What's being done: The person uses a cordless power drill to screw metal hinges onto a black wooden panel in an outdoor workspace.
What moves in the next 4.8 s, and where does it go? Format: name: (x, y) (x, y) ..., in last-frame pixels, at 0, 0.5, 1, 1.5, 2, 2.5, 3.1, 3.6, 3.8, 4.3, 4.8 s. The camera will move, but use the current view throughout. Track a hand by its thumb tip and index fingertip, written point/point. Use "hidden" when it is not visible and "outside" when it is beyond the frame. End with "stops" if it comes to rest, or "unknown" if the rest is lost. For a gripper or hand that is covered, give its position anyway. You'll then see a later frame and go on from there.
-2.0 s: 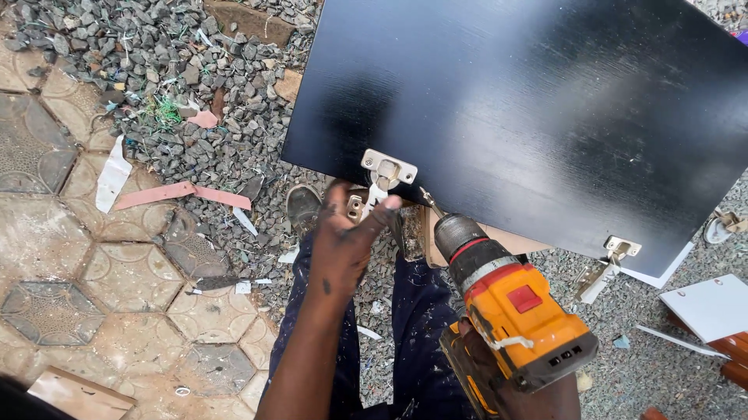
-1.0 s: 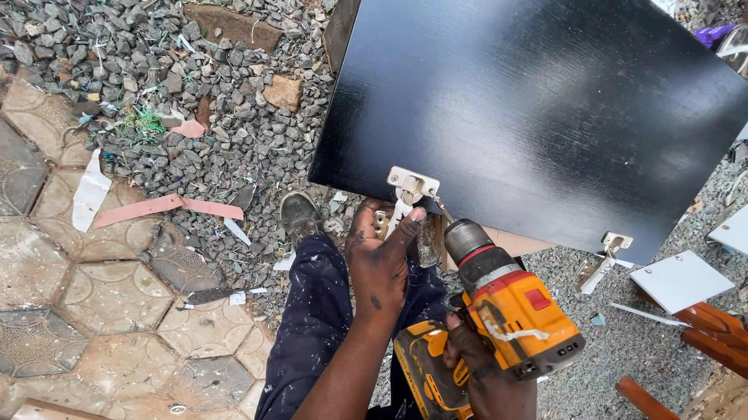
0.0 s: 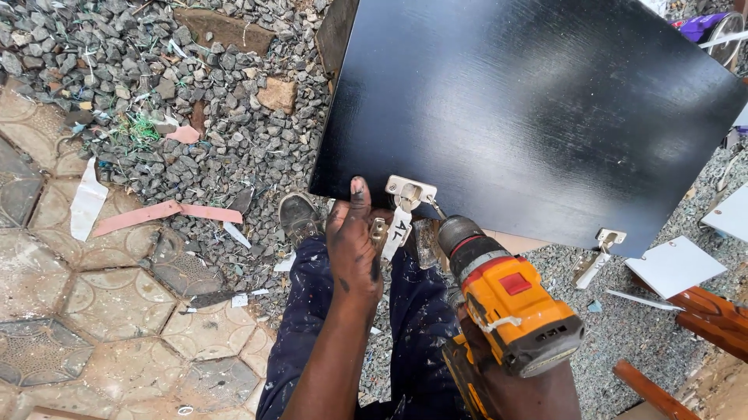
orange cordless drill: hidden hidden hidden (501, 297) (489, 350) (459, 274) (446, 251) stops
black panel with two hinges: (520, 117) (524, 113) (522, 110) (463, 123) (463, 123) (463, 123) (463, 123) (463, 123) (463, 123) (507, 120) (515, 133)
left hand: (364, 189)/(378, 199) (360, 190)/(375, 200) (356, 191)/(368, 195) (342, 234)/(349, 228) (458, 304)/(454, 321) (448, 283)/(441, 287) (523, 289)/(490, 291) (535, 283)/(521, 274) (424, 227)/(394, 250) (420, 242)/(396, 230) (440, 263)/(397, 221)

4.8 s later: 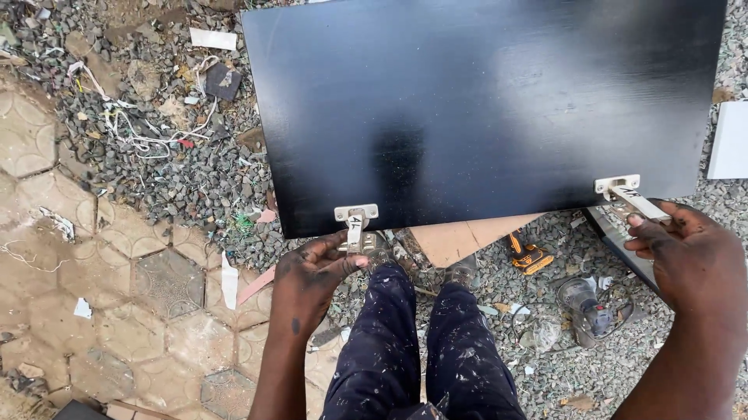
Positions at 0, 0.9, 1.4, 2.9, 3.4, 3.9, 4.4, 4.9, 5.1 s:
black panel with two hinges: (482, 111) (449, 108) (449, 108) outside outside (603, 1) (583, 22) (597, 17) outside
left hand: (365, 260)/(345, 235) (485, 124)/(462, 127) outside outside (727, 72)/(702, 78) (702, 79)/(660, 91) (705, 62)/(655, 71) (698, 69)/(650, 75) (704, 59)/(657, 64)
right hand: (634, 220)/(657, 206) (669, 132)/(677, 110) outside outside (672, 61)/(680, 55) (607, 84)/(613, 74) (574, 94)/(594, 76) (585, 90)/(594, 72) (602, 82)/(604, 68)

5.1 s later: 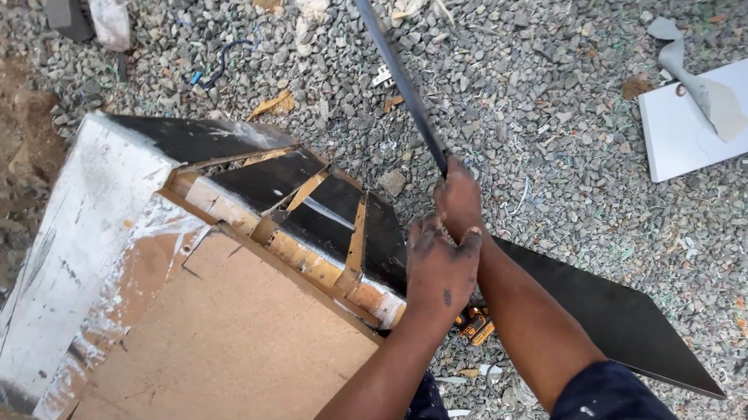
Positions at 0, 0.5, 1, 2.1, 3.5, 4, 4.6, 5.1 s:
black panel with two hinges: (407, 99) (340, 143) (326, 152) outside hidden hidden hidden hidden
left hand: (471, 231)/(442, 217) (433, 203)/(389, 204) (423, 196)/(399, 204) outside outside outside outside outside
right hand: (438, 189)/(439, 168) (379, 179)/(374, 161) (364, 205)/(356, 177) outside outside outside outside outside

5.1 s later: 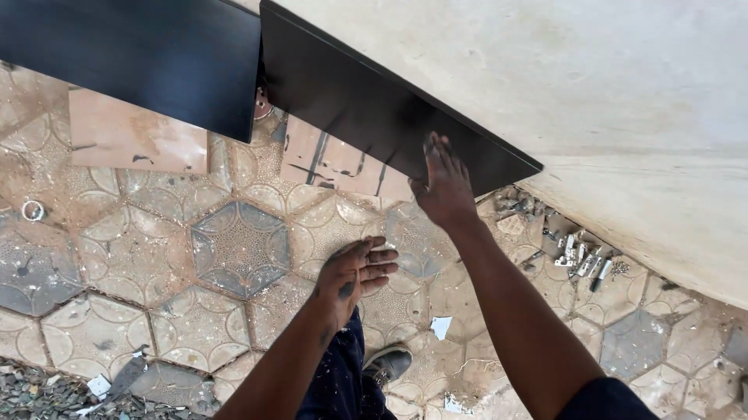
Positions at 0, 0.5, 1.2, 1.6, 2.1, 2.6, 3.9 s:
black panel with two round holes: (386, 107) (379, 113) (323, 185) (227, 322) outside outside outside
left hand: (368, 241)/(385, 241) (358, 183)/(364, 189) (367, 224)/(361, 221) (252, 401)/(252, 389) outside outside outside
right hand: (411, 185)/(426, 144) (408, 149)/(426, 103) (365, 249)/(368, 223) (308, 311)/(320, 261) outside outside outside

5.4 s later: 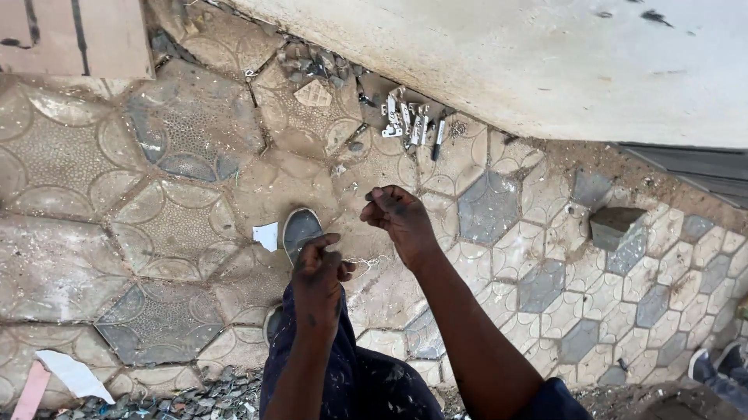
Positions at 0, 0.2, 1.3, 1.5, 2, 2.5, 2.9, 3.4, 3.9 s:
pair of metal hinges: (394, 117) (394, 117) (371, 163) (372, 176) (371, 180) (415, 193) (441, 202) (446, 202) (439, 199)
left hand: (336, 255)/(338, 236) (376, 231)/(374, 213) (384, 154)/(374, 157) (378, 171)/(372, 165) (367, 164)/(374, 160) (428, 187)/(407, 187) (453, 195)/(441, 197) (456, 198)/(444, 200) (450, 193)/(435, 195)
right hand: (374, 188)/(370, 195) (399, 172)/(398, 170) (385, 139)/(388, 141) (378, 118)/(389, 115) (385, 182)/(380, 169) (440, 163)/(440, 158) (457, 145)/(456, 143) (466, 127)/(467, 125) (467, 125)/(466, 124)

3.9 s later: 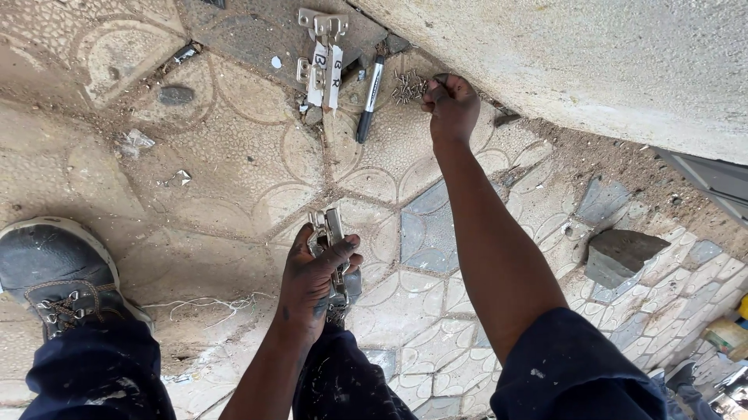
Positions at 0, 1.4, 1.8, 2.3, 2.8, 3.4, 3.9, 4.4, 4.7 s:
pair of metal hinges: (331, 247) (324, 239) (316, 237) (279, 256) hidden hidden hidden hidden hidden
handful of small screws: (430, 89) (439, 112) (431, 94) (401, 101) hidden hidden hidden hidden hidden
left hand: (356, 238)/(333, 230) (351, 228)/(334, 225) (344, 228)/(325, 226) (297, 246)/(285, 231) unknown
right hand: (433, 83)/(432, 81) (437, 97)/(438, 101) (426, 91)/(429, 93) (419, 96)/(404, 95) unknown

